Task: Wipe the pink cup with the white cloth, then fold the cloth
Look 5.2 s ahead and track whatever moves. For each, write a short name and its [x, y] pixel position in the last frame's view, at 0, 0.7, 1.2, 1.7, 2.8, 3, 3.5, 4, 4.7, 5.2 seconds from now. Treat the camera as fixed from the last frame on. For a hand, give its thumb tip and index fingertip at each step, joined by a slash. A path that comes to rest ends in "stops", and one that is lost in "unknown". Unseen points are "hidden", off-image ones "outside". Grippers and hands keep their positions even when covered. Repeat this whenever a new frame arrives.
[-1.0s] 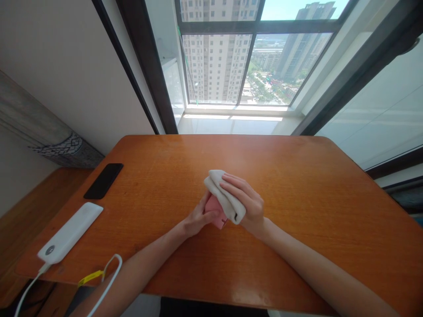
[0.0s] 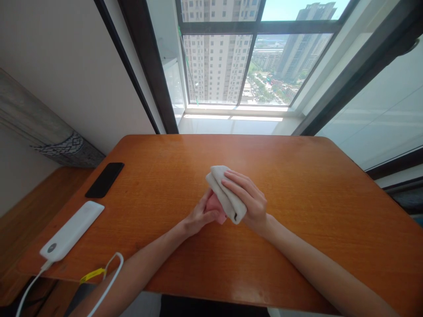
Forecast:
pink faceted cup: [215, 208] [217, 206] [218, 205] [217, 207] [217, 207] [215, 213] [216, 211] [218, 209] [214, 202] [221, 218]
white cloth: [226, 194] [227, 189] [228, 188] [227, 187] [226, 187] [224, 199] [222, 203] [227, 192] [225, 184] [222, 190]
left hand: [218, 213]/[222, 190] [215, 211]/[219, 186] [217, 210]/[220, 186] [216, 212]/[220, 185] [217, 216]/[221, 184] [219, 219]/[225, 194] [227, 225]/[225, 209] [218, 218]/[217, 184] [214, 207]/[212, 179] [226, 238]/[225, 201]
right hand: [226, 200]/[223, 182] [226, 194]/[223, 178] [226, 193]/[224, 177] [227, 192]/[223, 178] [227, 192]/[224, 176] [227, 201]/[221, 189] [228, 225]/[214, 206] [233, 203]/[223, 182] [225, 202]/[216, 179] [229, 205]/[216, 195]

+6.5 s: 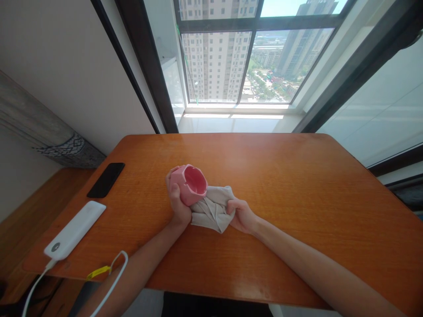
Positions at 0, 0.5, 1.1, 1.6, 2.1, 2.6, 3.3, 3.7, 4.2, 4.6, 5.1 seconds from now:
pink faceted cup: [189, 185] [196, 182] [202, 176] [200, 178] [207, 175] hidden hidden hidden [210, 206] [209, 202] [206, 196]
white cloth: [213, 209] [241, 181] [202, 206] [200, 209] [204, 209] [215, 201] [215, 200] [216, 200] [226, 189] [231, 187] [232, 187]
left hand: [174, 183]/[179, 171] [179, 170]/[198, 170] [224, 203]/[208, 190] [221, 207]/[204, 194] [226, 198]/[215, 186] unknown
right hand: [228, 214]/[210, 198] [245, 186]/[241, 176] [206, 217]/[189, 208] [205, 219]/[188, 209] [206, 220]/[195, 196] [215, 213]/[205, 185] [220, 213]/[208, 182] [221, 212]/[208, 183] [226, 199]/[211, 179] [226, 186]/[213, 174] [231, 181]/[226, 183]

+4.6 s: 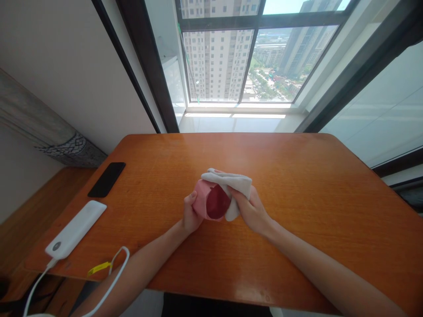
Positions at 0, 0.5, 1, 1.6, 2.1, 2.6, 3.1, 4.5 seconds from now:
pink faceted cup: [209, 202] [206, 197] [205, 199] [220, 225] [228, 233] [211, 208] [193, 191] hidden
white cloth: [231, 188] [232, 188] [230, 190] [228, 195] [219, 196] [226, 203] [217, 210] [220, 195]
right hand: [227, 186]/[213, 175] [231, 181]/[226, 183] [233, 181]/[224, 183] [227, 186]/[216, 190] [223, 190]/[218, 198] [223, 192]/[211, 190] [223, 194]/[217, 197] [235, 181]/[220, 181]

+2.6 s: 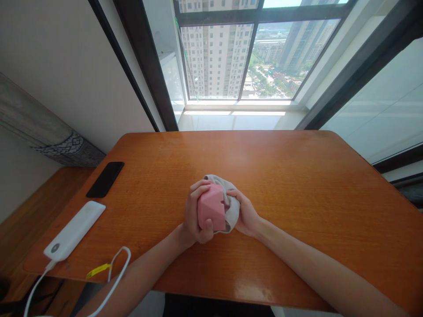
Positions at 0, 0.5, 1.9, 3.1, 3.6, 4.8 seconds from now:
pink faceted cup: [212, 208] [194, 191] hidden [202, 197] [205, 195] [207, 209]
white cloth: [227, 203] [218, 209] [222, 195] [220, 186] [227, 205] [227, 227]
left hand: [212, 221]/[208, 190] [177, 186]/[186, 176] [196, 191]/[203, 184] [184, 182]/[202, 178] [200, 192]/[203, 173] [195, 224]/[204, 187]
right hand: [225, 191]/[212, 189] [225, 194]/[218, 196] [237, 181]/[222, 180] [222, 196]/[211, 179] [222, 200]/[217, 200] [209, 245]/[224, 240]

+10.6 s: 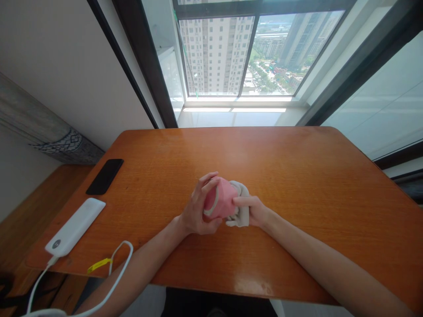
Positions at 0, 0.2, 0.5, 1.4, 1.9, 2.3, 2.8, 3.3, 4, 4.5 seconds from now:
white cloth: [241, 205] [244, 205] [239, 204] [240, 202] [237, 204] [235, 212] [238, 205] [238, 205] [237, 212] [238, 211]
left hand: [224, 225]/[218, 180] [228, 235]/[223, 186] [223, 226]/[216, 180] [215, 225]/[213, 176] [213, 227]/[211, 178] [206, 220]/[212, 176] [219, 225]/[213, 176] [213, 228]/[212, 178] [211, 225]/[213, 178] [213, 237]/[211, 181]
right hand: [232, 202]/[221, 195] [234, 190]/[226, 193] [234, 194]/[219, 193] [215, 222]/[219, 214] [223, 209]/[218, 204] [212, 224]/[220, 221] [226, 210]/[220, 204] [216, 220]/[214, 205] [211, 224]/[218, 221] [228, 218]/[220, 212]

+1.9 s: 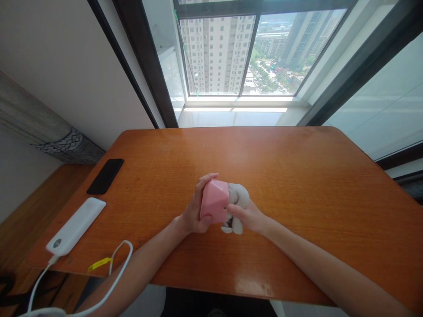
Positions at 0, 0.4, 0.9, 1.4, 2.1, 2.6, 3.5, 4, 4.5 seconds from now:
white cloth: [237, 204] [235, 213] [237, 205] [238, 205] [237, 212] [237, 212] [222, 196] [215, 207] [226, 186]
left hand: [213, 227]/[211, 178] [206, 220]/[212, 176] [219, 225]/[212, 176] [213, 228]/[212, 178] [211, 225]/[213, 178] [213, 237]/[210, 181] [212, 184]/[215, 177] [216, 190]/[220, 186] [219, 203]/[221, 183]
right hand: [223, 209]/[218, 204] [212, 224]/[220, 221] [225, 210]/[220, 204] [216, 220]/[214, 205] [211, 224]/[218, 221] [228, 218]/[220, 212] [223, 217]/[221, 190] [223, 227]/[214, 198] [234, 204]/[223, 182]

